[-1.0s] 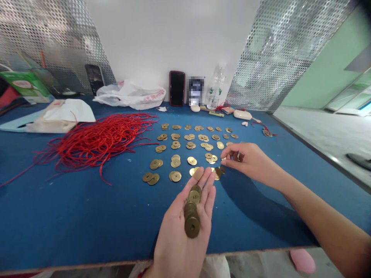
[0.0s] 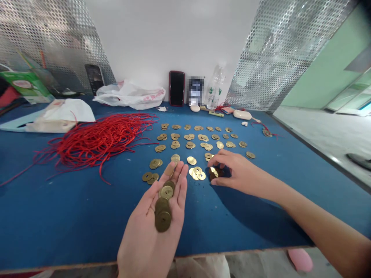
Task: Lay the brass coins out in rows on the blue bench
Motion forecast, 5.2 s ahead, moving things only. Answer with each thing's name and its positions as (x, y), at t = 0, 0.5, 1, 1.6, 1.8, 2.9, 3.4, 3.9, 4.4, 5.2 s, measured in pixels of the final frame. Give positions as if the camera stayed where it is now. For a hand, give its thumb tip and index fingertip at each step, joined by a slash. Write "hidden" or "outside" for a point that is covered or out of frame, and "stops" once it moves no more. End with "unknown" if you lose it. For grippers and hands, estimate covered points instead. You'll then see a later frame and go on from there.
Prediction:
handful of brass coins: (164, 207) (165, 207) (165, 208) (164, 208) (164, 208) (136, 212) (137, 212) (137, 211) (138, 211) (134, 213)
left hand: (159, 189)/(170, 165) (157, 186)/(171, 162) (157, 190)/(167, 163) (158, 188)/(173, 165) (158, 188)/(173, 167) (127, 191)/(144, 168) (128, 190)/(144, 170) (127, 190)/(143, 170) (128, 189)/(142, 170) (123, 191)/(140, 168)
right hand: (211, 180)/(210, 168) (215, 174)/(213, 174) (218, 177)/(214, 168) (217, 177)/(214, 168) (216, 175)/(211, 166) (196, 180)/(189, 180) (197, 180)/(190, 177) (196, 177)/(191, 176) (188, 161)/(187, 158) (171, 168)/(171, 161)

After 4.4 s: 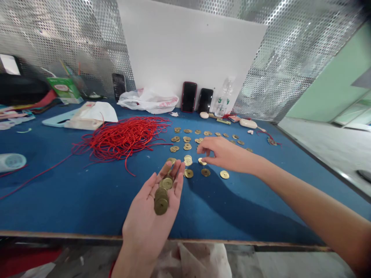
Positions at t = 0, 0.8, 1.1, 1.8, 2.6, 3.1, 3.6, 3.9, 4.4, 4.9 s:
handful of brass coins: (163, 196) (158, 199) (156, 199) (155, 199) (155, 200) (157, 201) stops
left hand: (155, 178)/(167, 163) (149, 179)/(162, 162) (149, 181)/(163, 166) (148, 180)/(164, 165) (149, 183)/(162, 166) (151, 178)/(168, 165) stops
right hand: (203, 159)/(202, 157) (187, 165)/(187, 159) (188, 163)/(186, 159) (193, 162)/(186, 161) (194, 151)/(190, 148) (176, 139)/(175, 135) (171, 143)/(173, 142) (172, 144)/(173, 143) (174, 126)/(172, 123) (175, 135)/(173, 131)

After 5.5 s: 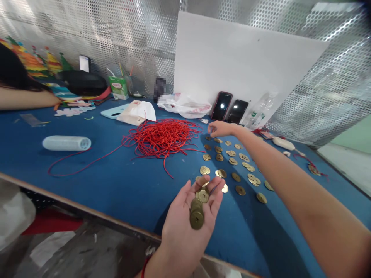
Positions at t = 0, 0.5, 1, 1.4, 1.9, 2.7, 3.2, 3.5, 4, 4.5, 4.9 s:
right hand: (212, 138)/(210, 134) (218, 144)/(216, 139) (217, 143)/(215, 140) (218, 143)/(215, 138) (219, 154)/(216, 148) (220, 151)/(219, 147) (220, 163)/(219, 157) (220, 162)/(219, 158) (237, 163)/(231, 156) (236, 166)/(232, 160) (236, 166)/(233, 161)

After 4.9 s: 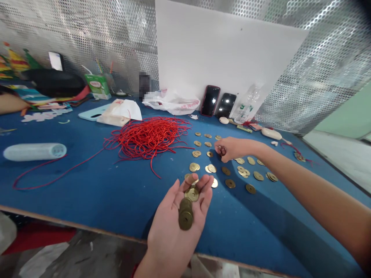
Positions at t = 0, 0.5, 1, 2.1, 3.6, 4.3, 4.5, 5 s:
left hand: (183, 187)/(194, 175) (184, 185)/(195, 175) (186, 183)/(198, 173) (185, 189)/(196, 173) (184, 186)/(202, 171) (189, 213)/(187, 175) (191, 220)/(193, 174) (193, 195)/(211, 181)
right hand: (225, 161)/(222, 155) (222, 151)/(219, 144) (218, 152)/(218, 147) (217, 142)/(214, 137) (231, 144)/(231, 139) (234, 154)/(231, 148) (234, 152)/(232, 148) (242, 155)/(230, 149)

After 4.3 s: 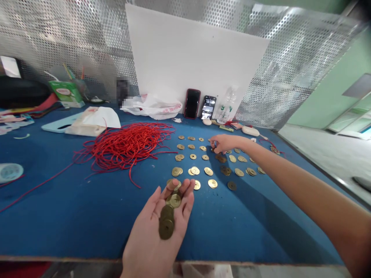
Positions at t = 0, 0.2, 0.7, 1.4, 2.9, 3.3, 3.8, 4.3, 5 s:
left hand: (171, 222)/(166, 182) (173, 229)/(173, 180) (172, 202)/(188, 186) (160, 214)/(172, 185) (161, 196)/(173, 177) (156, 200)/(165, 178) (157, 204)/(164, 179) (166, 202)/(177, 178) (167, 199)/(175, 181)
right hand: (216, 155)/(213, 149) (215, 153)/(214, 149) (222, 155)/(212, 151) (222, 153)/(215, 152) (224, 163)/(218, 159) (231, 151)/(227, 146) (228, 153)/(226, 150) (229, 144)/(228, 141) (227, 146)/(217, 142)

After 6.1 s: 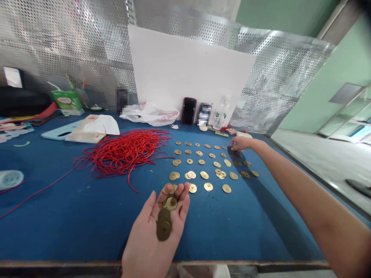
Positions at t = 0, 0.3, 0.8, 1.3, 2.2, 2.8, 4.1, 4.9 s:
handful of brass coins: (166, 219) (165, 219) (166, 219) (166, 219) (166, 220) (166, 221) (199, 230) (229, 220)
left hand: (161, 214)/(161, 184) (161, 220)/(164, 183) (156, 200)/(168, 182) (159, 211)/(164, 184) (160, 199)/(171, 185) (163, 202)/(174, 185) (196, 207)/(204, 187) (229, 206)/(236, 191)
right hand: (233, 151)/(231, 148) (233, 151)/(232, 149) (228, 153)/(227, 150) (227, 179)/(220, 176) (229, 180)/(218, 174) (216, 173)/(220, 172) (228, 181)/(226, 182) (252, 192)/(245, 188)

